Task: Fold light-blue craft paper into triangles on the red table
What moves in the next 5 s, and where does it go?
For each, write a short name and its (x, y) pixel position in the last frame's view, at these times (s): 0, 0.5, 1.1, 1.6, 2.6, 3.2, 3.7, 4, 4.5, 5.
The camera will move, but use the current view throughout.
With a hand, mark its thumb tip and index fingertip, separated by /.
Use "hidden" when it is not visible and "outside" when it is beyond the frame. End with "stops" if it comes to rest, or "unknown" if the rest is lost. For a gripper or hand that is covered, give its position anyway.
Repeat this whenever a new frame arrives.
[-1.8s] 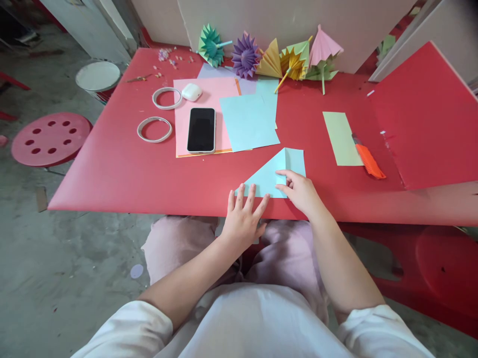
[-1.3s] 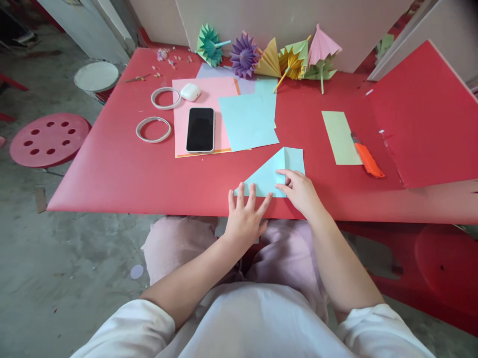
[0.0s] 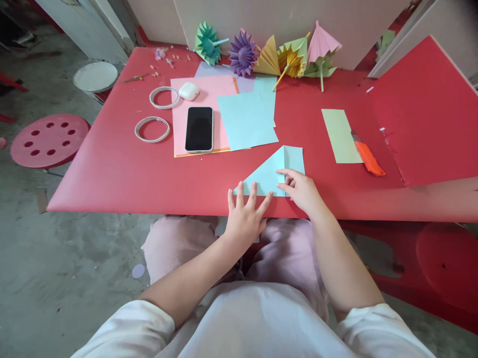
right hand: (280, 185)/(276, 173) (281, 187)/(276, 175) (281, 187)/(276, 175) (281, 188)/(276, 174) (277, 190)/(276, 174) (277, 190)/(275, 175) (278, 190)/(276, 174) (277, 189)/(276, 174) (282, 191)/(276, 177) (264, 183)/(250, 181)

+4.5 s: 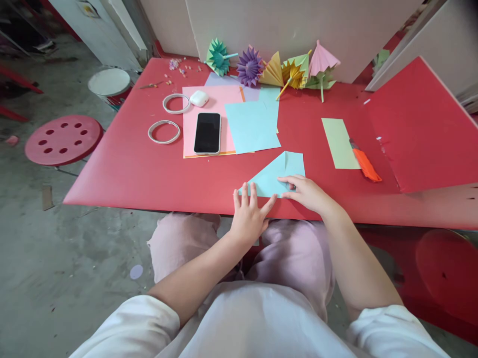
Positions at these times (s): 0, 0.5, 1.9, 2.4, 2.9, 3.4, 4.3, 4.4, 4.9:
left hand: (267, 220)/(277, 194) (267, 219)/(274, 196) (268, 218)/(276, 194) (265, 217)/(267, 197) (263, 219)/(267, 196) (233, 224)/(235, 199) (236, 220)/(231, 195) (233, 216)/(226, 192) (239, 211)/(235, 190)
right hand: (283, 193)/(278, 180) (267, 185)/(253, 182) (302, 154)/(293, 144) (256, 190)/(248, 183) (260, 188)/(249, 180) (254, 192)/(247, 183) stops

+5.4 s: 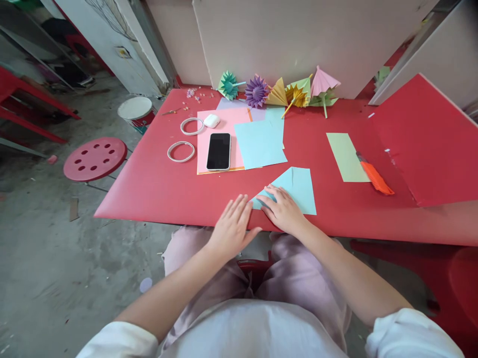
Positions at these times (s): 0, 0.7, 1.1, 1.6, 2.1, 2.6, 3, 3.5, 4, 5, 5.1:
left hand: (258, 227)/(251, 202) (280, 226)/(267, 209) (278, 224)/(267, 209) (278, 223)/(269, 207) (282, 244)/(285, 208) (281, 239)/(284, 207) (283, 202)/(285, 191) (286, 206)/(290, 193) (286, 206)/(290, 192) (286, 206)/(288, 195) (286, 206)/(287, 195)
right hand: (265, 206)/(259, 196) (271, 200)/(259, 193) (283, 190)/(271, 182) (293, 179)/(283, 173) (285, 201)/(284, 172) (289, 208)/(284, 171) (289, 204)/(285, 173) (292, 201)/(288, 188) (295, 200)/(288, 187) (289, 185)/(275, 180) (287, 186)/(273, 181)

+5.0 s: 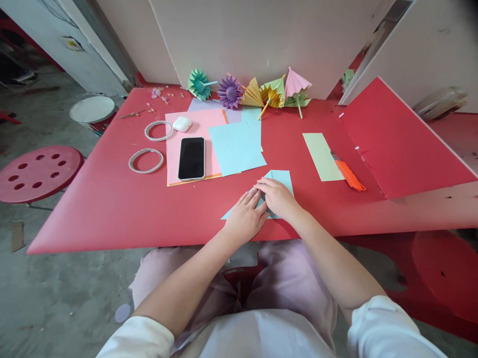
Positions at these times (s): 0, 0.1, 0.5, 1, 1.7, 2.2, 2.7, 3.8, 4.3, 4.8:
folded light-blue paper: (266, 198) (267, 198) (267, 199) (267, 199) (268, 199) (266, 201) (266, 198) (264, 201) (265, 202) (258, 218)
left hand: (267, 213)/(269, 201) (267, 213)/(268, 201) (268, 213)/(270, 198) (268, 213)/(270, 199) (256, 222)/(255, 202) (223, 240)/(217, 217) (255, 187)/(261, 179) (202, 235)/(212, 224) (249, 234)/(242, 214) (225, 229)/(218, 210)
right hand: (269, 190)/(255, 185) (267, 191)/(253, 186) (277, 180)/(263, 176) (274, 177)/(264, 174) (265, 208)/(261, 177) (269, 218)/(261, 176) (269, 215)/(262, 174) (261, 202)/(259, 181) (264, 203)/(261, 180) (256, 215)/(253, 186)

